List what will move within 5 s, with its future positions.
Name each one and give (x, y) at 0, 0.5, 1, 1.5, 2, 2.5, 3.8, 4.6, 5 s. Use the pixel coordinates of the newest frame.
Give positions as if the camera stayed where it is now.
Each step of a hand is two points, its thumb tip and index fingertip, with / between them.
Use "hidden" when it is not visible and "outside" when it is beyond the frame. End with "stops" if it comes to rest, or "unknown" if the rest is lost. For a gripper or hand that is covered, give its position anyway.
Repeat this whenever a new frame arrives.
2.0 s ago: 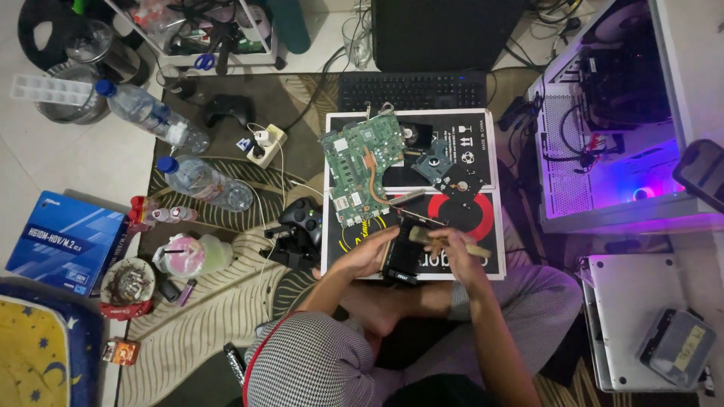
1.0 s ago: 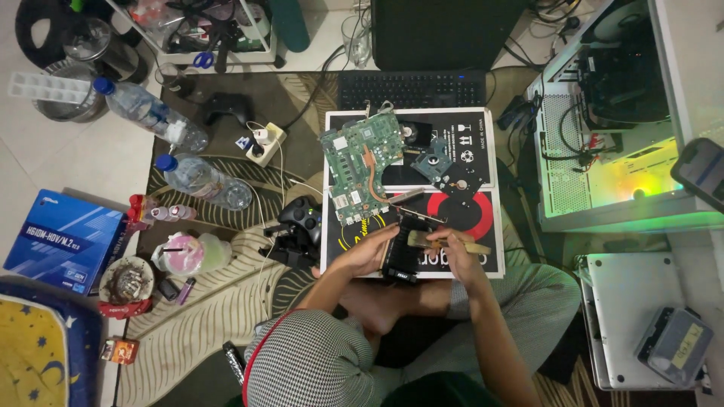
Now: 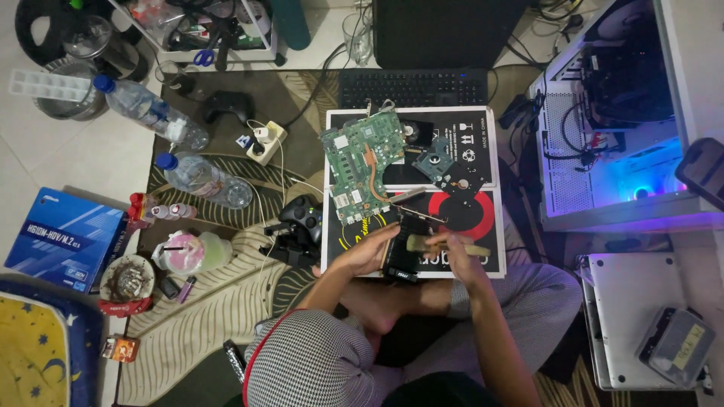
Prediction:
right hand: (452, 234)/(428, 240) (451, 232)/(428, 237) (453, 232)/(429, 235) (452, 233)/(428, 232) (449, 234)/(424, 238) (451, 233)/(427, 231) (457, 226)/(431, 224) (454, 233)/(426, 236) (456, 230)/(430, 223)

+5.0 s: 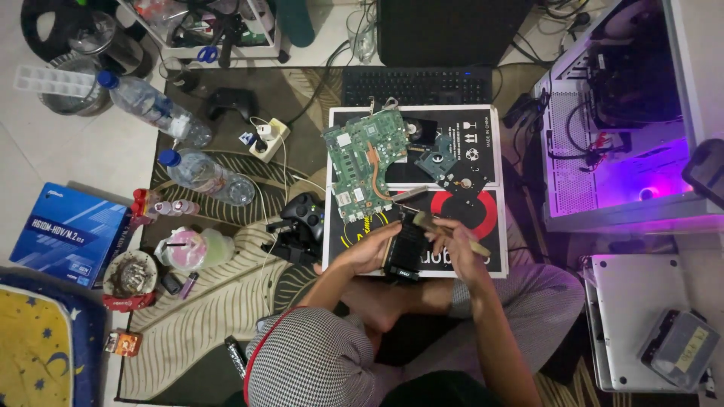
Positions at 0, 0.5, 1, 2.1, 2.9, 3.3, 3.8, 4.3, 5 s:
right hand: (460, 228)/(433, 220) (453, 231)/(429, 232) (453, 229)/(431, 225) (457, 233)/(431, 232) (455, 232)/(429, 235) (459, 229)/(434, 226) (454, 234)/(428, 239) (457, 228)/(434, 222) (457, 232)/(432, 228)

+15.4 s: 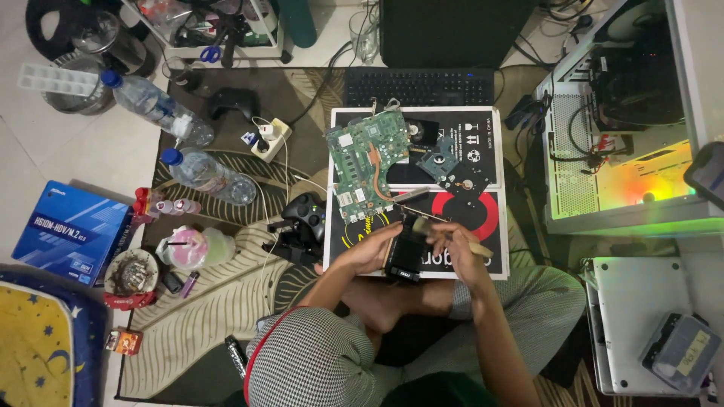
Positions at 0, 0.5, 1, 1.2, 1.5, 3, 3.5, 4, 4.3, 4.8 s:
wooden-handled paintbrush: (452, 239) (450, 238) (450, 240) (449, 241) (449, 242) (458, 238) (461, 236) (450, 249) (457, 254) (456, 243)
left hand: (412, 227)/(414, 220) (406, 226)/(411, 220) (407, 225)/(412, 219) (407, 225)/(412, 218) (402, 226)/(409, 220) (408, 254)/(413, 225) stops
right hand: (458, 230)/(433, 225) (456, 230)/(433, 222) (454, 230)/(431, 228) (452, 229)/(430, 229) (453, 231)/(429, 232) (448, 223)/(437, 232) (449, 219)/(439, 230) (431, 236)/(428, 253) (442, 235)/(433, 252) (445, 225)/(435, 244)

